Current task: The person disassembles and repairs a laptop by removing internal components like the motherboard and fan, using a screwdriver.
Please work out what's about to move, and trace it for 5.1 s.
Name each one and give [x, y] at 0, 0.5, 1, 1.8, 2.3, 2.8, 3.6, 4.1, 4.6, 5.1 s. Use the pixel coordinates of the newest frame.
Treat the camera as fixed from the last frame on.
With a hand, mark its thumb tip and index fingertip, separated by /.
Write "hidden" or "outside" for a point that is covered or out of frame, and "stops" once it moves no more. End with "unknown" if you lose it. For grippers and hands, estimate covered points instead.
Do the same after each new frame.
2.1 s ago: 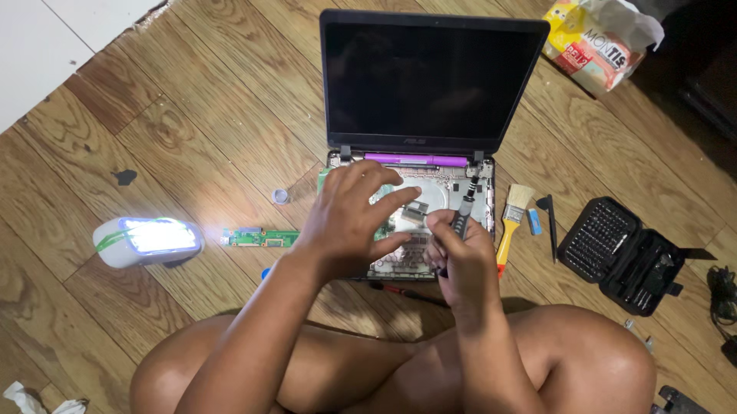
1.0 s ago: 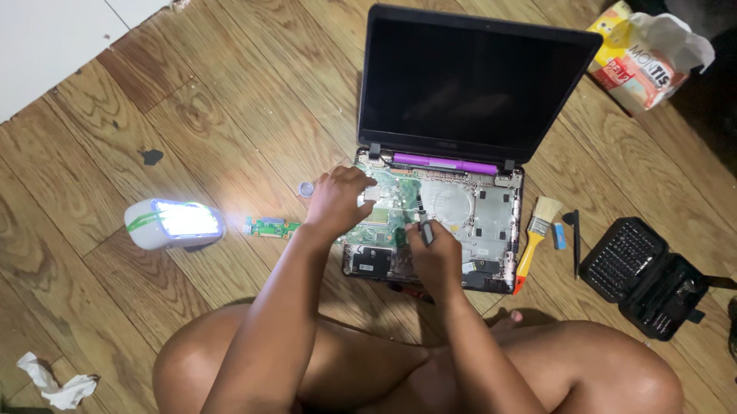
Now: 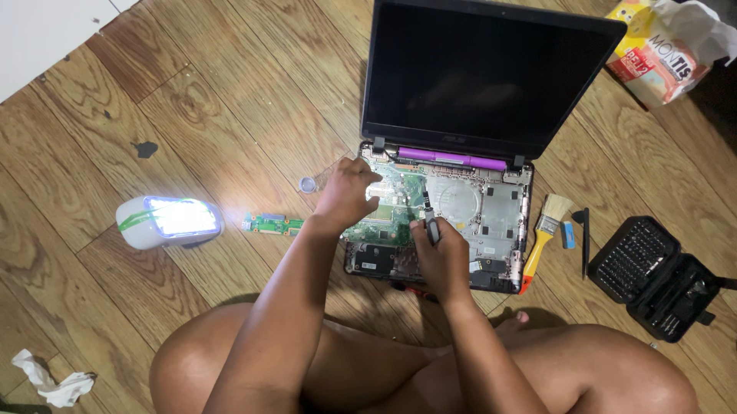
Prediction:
gray and black precision screwdriver: [431, 221] [433, 210] [452, 221] [456, 224] [457, 227] [452, 224] [444, 195] [423, 191] hidden hidden
left hand: [375, 200]/[378, 179] [399, 169]/[396, 158] [441, 193]/[440, 170] [427, 181]/[435, 173] [426, 186]/[436, 186] [409, 187]/[417, 153] [383, 207]/[388, 186] stops
right hand: [414, 223]/[419, 235] [429, 221]/[427, 218] [439, 227]/[452, 213] [445, 227]/[459, 215] [449, 234]/[457, 215] [445, 233]/[451, 214] [444, 204]/[454, 187] [435, 199]/[434, 185] [430, 198]/[431, 190] [431, 193]/[431, 191]

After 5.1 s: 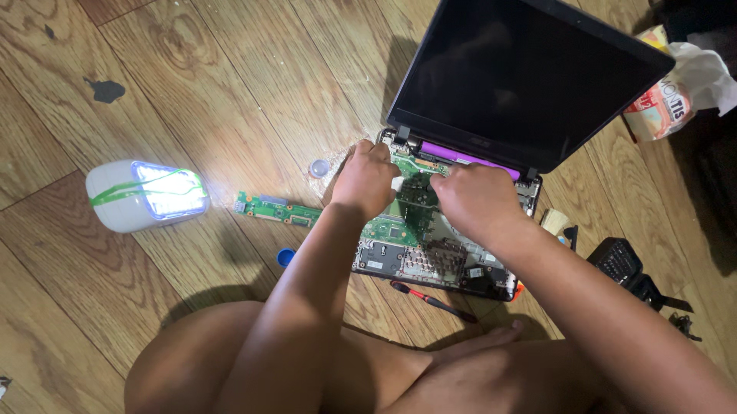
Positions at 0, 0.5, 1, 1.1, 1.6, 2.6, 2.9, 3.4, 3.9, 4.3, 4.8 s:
right hand: [452, 194]/[448, 191] [440, 195]/[442, 194] [439, 194]/[439, 190] [443, 197]/[445, 197] [436, 195]/[437, 194] [439, 195]/[439, 195] [441, 197]/[443, 199] [439, 197]/[441, 196] [432, 190]/[430, 183] [439, 198]/[440, 199] [439, 192]/[437, 190]

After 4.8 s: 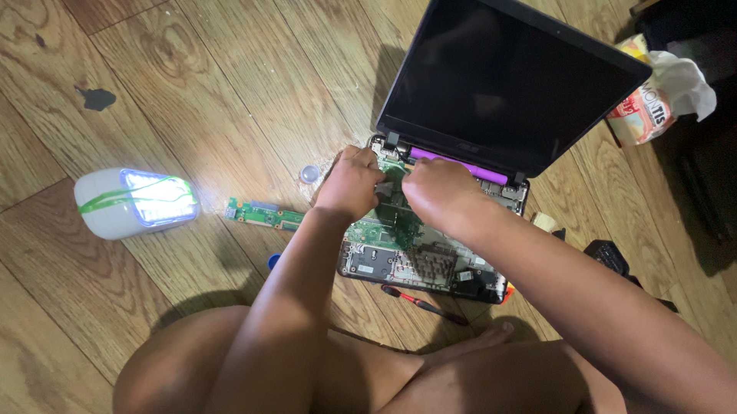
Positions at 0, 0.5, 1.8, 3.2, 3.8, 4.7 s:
gray and black precision screwdriver: hidden hidden [539, 191] outside outside outside
left hand: [369, 198]/[380, 186] [371, 200]/[379, 183] [429, 181]/[429, 164] [617, 182]/[616, 175] [654, 184]/[649, 177] [629, 203]/[621, 196]
right hand: [428, 194]/[426, 193] [425, 200]/[425, 201] [538, 198]/[535, 190] outside outside outside

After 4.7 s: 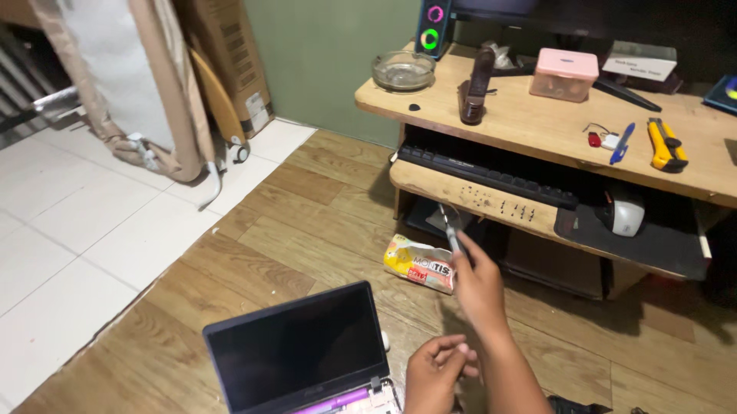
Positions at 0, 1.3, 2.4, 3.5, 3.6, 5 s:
gray and black precision screwdriver: [451, 236] outside outside hidden hidden hidden
left hand: [464, 350]/[463, 341] outside outside outside outside outside
right hand: [456, 252]/[457, 234] outside outside outside outside outside

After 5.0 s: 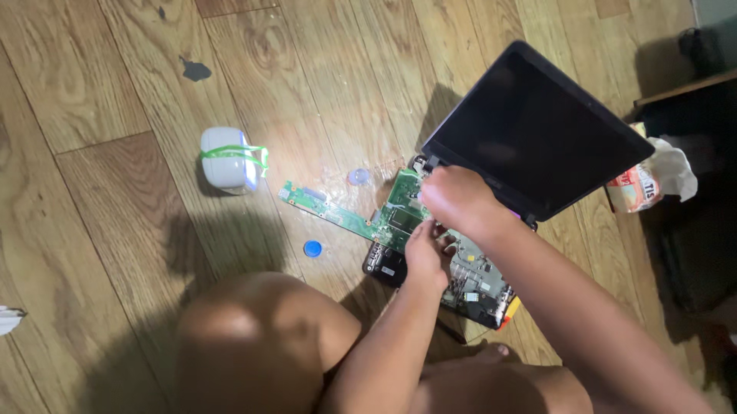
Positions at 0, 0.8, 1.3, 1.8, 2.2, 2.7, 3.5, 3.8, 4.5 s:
left hand: [429, 219]/[435, 217] [412, 203]/[428, 198] [401, 220]/[429, 212] [401, 221]/[429, 211] [402, 222]/[430, 212] [401, 221]/[429, 213] [399, 221]/[427, 213] [398, 222]/[426, 212] [396, 215]/[422, 209]
right hand: [429, 199]/[434, 195] [430, 204]/[431, 194] [426, 201]/[416, 186] [432, 200]/[414, 177] [434, 203]/[417, 182] [426, 212]/[432, 202] [421, 208]/[432, 201] [422, 209]/[431, 204] [559, 241]/[544, 256]

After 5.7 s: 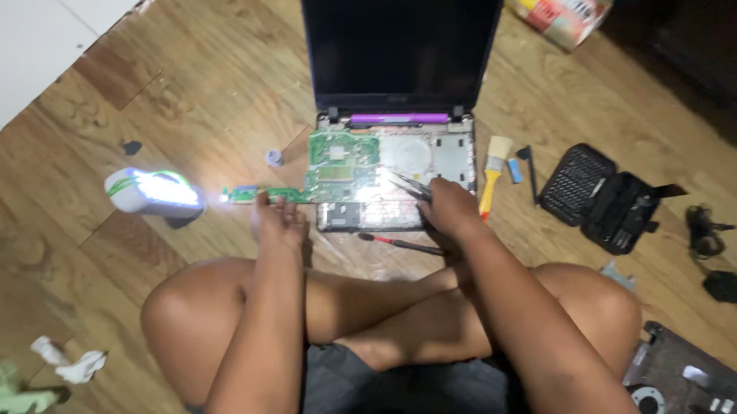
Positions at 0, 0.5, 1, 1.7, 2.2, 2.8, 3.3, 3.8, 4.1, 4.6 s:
gray and black precision screwdriver: [417, 190] [405, 186] [403, 182] [396, 184] [394, 185] [384, 173] [387, 175] [394, 160] [403, 163] [398, 181]
blue jar cap: [262, 236] [262, 236] [262, 236] [262, 236] [266, 197] [271, 143] [276, 152] [337, 147] [355, 162] [359, 164]
small gray thermal paste jar: [274, 158] [274, 158] [274, 158] [274, 158] [274, 158] [274, 158] [308, 155] [353, 151] [371, 169] [374, 173]
left hand: [267, 196]/[275, 195] [286, 192]/[294, 193] [292, 187]/[292, 183] [278, 192]/[265, 200] [271, 234]/[257, 219] [280, 151]/[264, 124] [281, 156]/[274, 139] [345, 161]/[336, 130] [365, 175]/[359, 142] [361, 172]/[364, 157]
right hand: [417, 204]/[433, 193] [404, 195]/[416, 187] [400, 190]/[414, 189] [395, 193]/[409, 192] [393, 193]/[407, 191] [378, 181]/[390, 186] [378, 179]/[391, 179] [382, 169]/[372, 160] [381, 175]/[374, 158] [379, 182]/[382, 163]

